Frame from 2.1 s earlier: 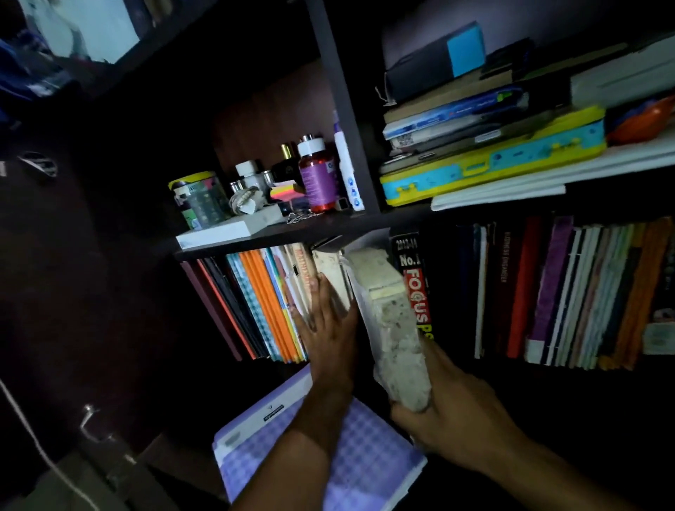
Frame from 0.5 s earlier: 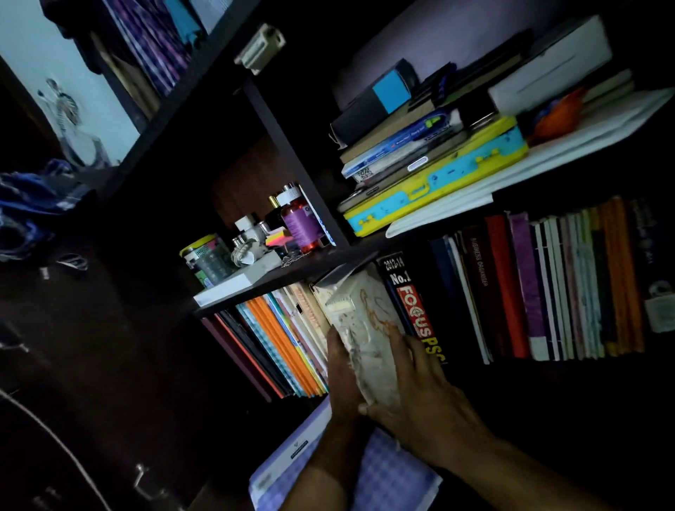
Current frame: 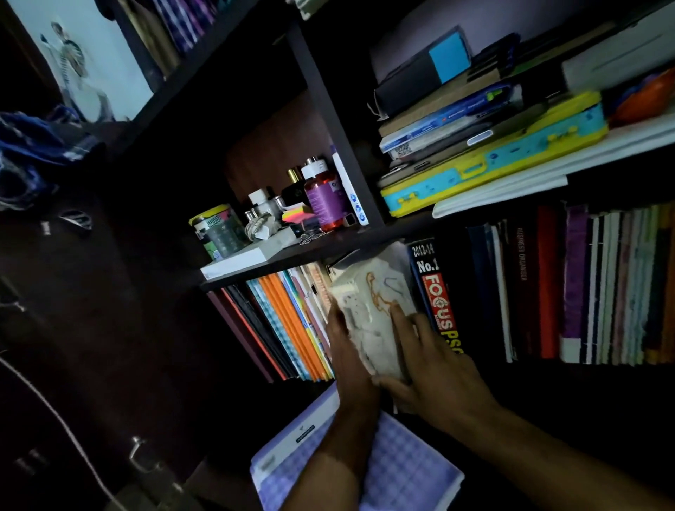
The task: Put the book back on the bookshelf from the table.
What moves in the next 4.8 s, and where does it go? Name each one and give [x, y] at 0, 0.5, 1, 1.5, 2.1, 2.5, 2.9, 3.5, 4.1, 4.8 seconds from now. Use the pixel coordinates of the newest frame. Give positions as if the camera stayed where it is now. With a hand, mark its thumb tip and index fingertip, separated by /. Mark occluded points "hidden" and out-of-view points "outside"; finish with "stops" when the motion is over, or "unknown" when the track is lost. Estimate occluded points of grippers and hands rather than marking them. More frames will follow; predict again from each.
thick worn grey book: [378, 314] [389, 306] [397, 297] [410, 285] [410, 292] [411, 300] stops
purple checked notebook: [374, 464] [374, 464] [374, 464] [374, 464] [374, 464] [359, 508] [374, 488] [329, 389] [241, 369] [217, 379]
purple checked notebook: hidden hidden hidden hidden hidden hidden outside outside [413, 474] [389, 468]
right hand: [370, 376]/[395, 299] [393, 354]/[408, 287] [404, 349]/[411, 302] [408, 341]/[406, 326] [403, 343]/[412, 349] [368, 457]/[401, 421] [381, 408]/[398, 391] [385, 343]/[386, 326] [387, 446]/[376, 421] [283, 385]/[266, 360]

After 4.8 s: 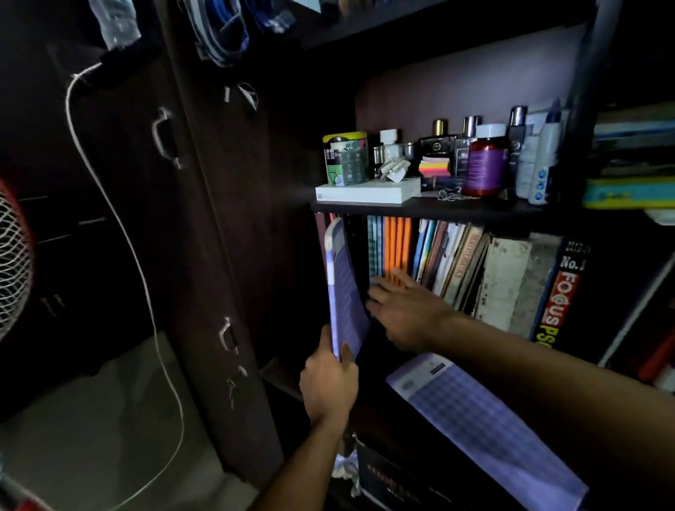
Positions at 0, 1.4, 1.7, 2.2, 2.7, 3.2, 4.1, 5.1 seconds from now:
purple checked notebook: [344, 295] [368, 285] [373, 284] [385, 293] [399, 288] [383, 287] [399, 260] [411, 265]
bunch of orange notebooks: [397, 248] [421, 258] [427, 256] [433, 258] [435, 260] [432, 260] [431, 258] [431, 270]
left hand: [347, 342]/[327, 320] [353, 339]/[344, 319] [354, 338]/[342, 317] [362, 340]/[347, 329] [370, 340]/[351, 347] [380, 335]/[362, 322] [390, 306]/[378, 326] [419, 375]/[408, 371]
right hand: [383, 320]/[365, 293] [394, 333]/[389, 309] [400, 334]/[398, 311] [403, 343]/[418, 347] [399, 348]/[400, 325] [389, 345]/[396, 325] [390, 341]/[387, 319] [408, 341]/[413, 351]

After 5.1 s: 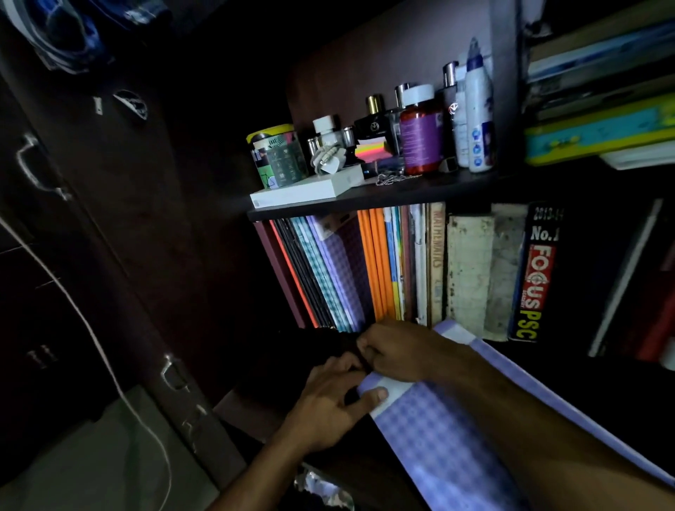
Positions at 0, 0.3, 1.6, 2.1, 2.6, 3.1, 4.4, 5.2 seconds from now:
purple checked notebook: [464, 443] [398, 426] [315, 303] [333, 283] [340, 264] [349, 271] stops
left hand: [382, 392]/[376, 386] [320, 342]/[318, 350] [328, 346]/[317, 332] [357, 324]/[339, 313] [357, 305]/[351, 312] [379, 349]/[360, 337] unknown
right hand: [369, 352]/[374, 363] [395, 326]/[392, 302] [370, 375]/[361, 324] [371, 379]/[359, 339] [372, 375]/[364, 341] [403, 368]/[395, 333] unknown

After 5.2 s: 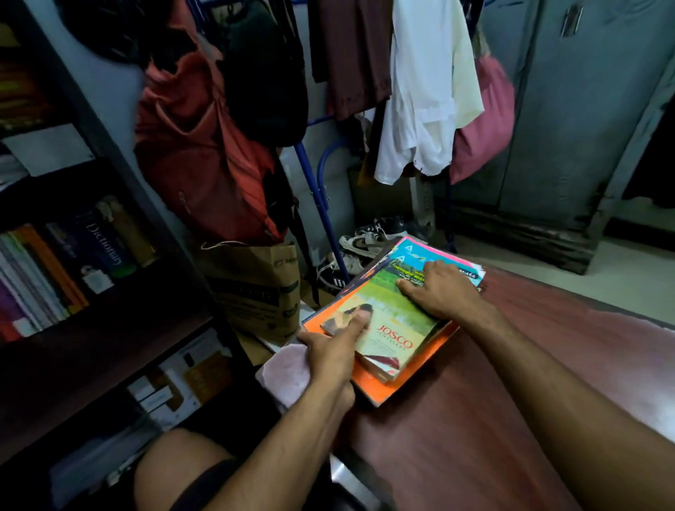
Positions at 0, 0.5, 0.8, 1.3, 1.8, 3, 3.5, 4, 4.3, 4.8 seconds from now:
blue-spined book with green Josco ad: [388, 319] [197, 409] outside outside outside outside outside outside outside outside
stack of orange and teal notebooks: [377, 374] [214, 413] outside outside outside stops
left hand: [371, 308]/[322, 322] [149, 423]/[137, 396] outside outside outside outside outside outside outside/[14, 308] outside
right hand: [399, 279]/[428, 276] [236, 352]/[273, 327] outside/[8, 389] outside outside [58, 365]/[39, 336] [51, 375]/[33, 338] [34, 363]/[13, 335] [23, 354]/outside [22, 349]/outside

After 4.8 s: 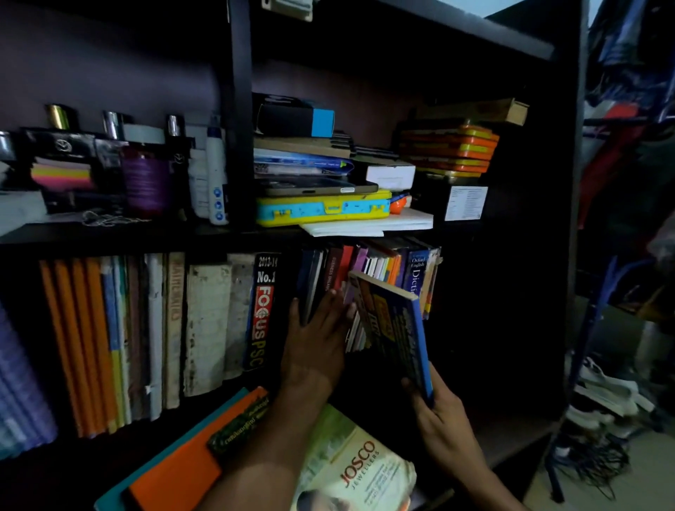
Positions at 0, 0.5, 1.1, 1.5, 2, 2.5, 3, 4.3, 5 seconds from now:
blue-spined book with green Josco ad: [394, 335] [412, 330] [389, 318] [384, 308] [369, 283] [363, 289] stops
blue-spined book with green Josco ad: [327, 455] [327, 455] [327, 455] [327, 455] [327, 455] [327, 455] [327, 460] [391, 330] [368, 318]
left hand: [344, 341]/[350, 300] [324, 336]/[339, 298] [322, 340]/[334, 298] [316, 344]/[334, 298] [320, 343]/[326, 306] [323, 343]/[336, 297] [328, 335]/[338, 313] [337, 339]/[358, 285] [332, 340]/[333, 279]
right hand: [401, 378]/[396, 356] [407, 378]/[405, 354] [384, 358]/[386, 334] [380, 352]/[383, 326] [338, 317]/[350, 310] [342, 338]/[347, 332] [328, 383]/[339, 403] [386, 365]/[392, 345] [367, 353]/[370, 329]

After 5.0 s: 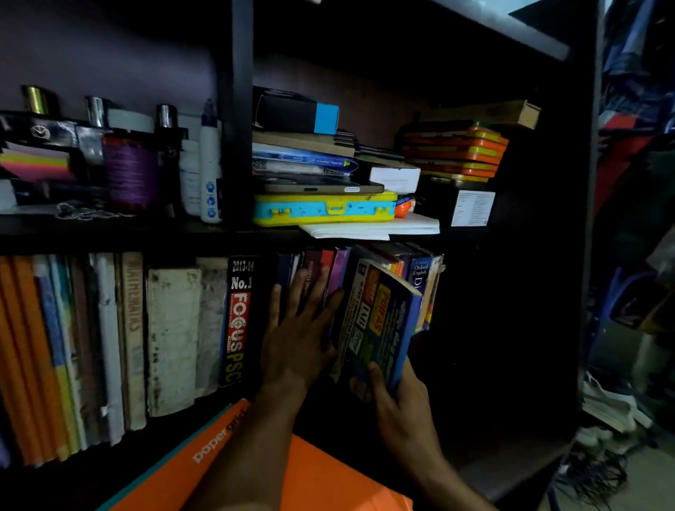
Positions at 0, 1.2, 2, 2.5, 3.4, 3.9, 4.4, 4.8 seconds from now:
blue-spined book with green Josco ad: [375, 297] [375, 297] [375, 297] [375, 297] [375, 297] [377, 284] [387, 280] [382, 280]
blue-spined book with green Josco ad: [377, 329] [354, 298] [360, 289] [360, 289] [360, 289] [364, 280] [374, 277] [367, 280]
thick purple 2014 yearbook: [401, 299] [401, 299] [409, 286] [452, 355] [394, 449] stops
left hand: [329, 351]/[332, 286] [334, 333]/[337, 282] [353, 369]/[367, 325] [346, 369]/[367, 322] [327, 334]/[341, 299] [321, 334]/[340, 297] [327, 334]/[340, 297] [327, 333]/[340, 297]
right hand: [370, 366]/[372, 340] [331, 344]/[356, 354] [395, 293]/[412, 264] [461, 308]/[490, 266] [372, 332]/[408, 299] [338, 300]/[403, 290] [357, 303]/[418, 281] [359, 325]/[371, 307]

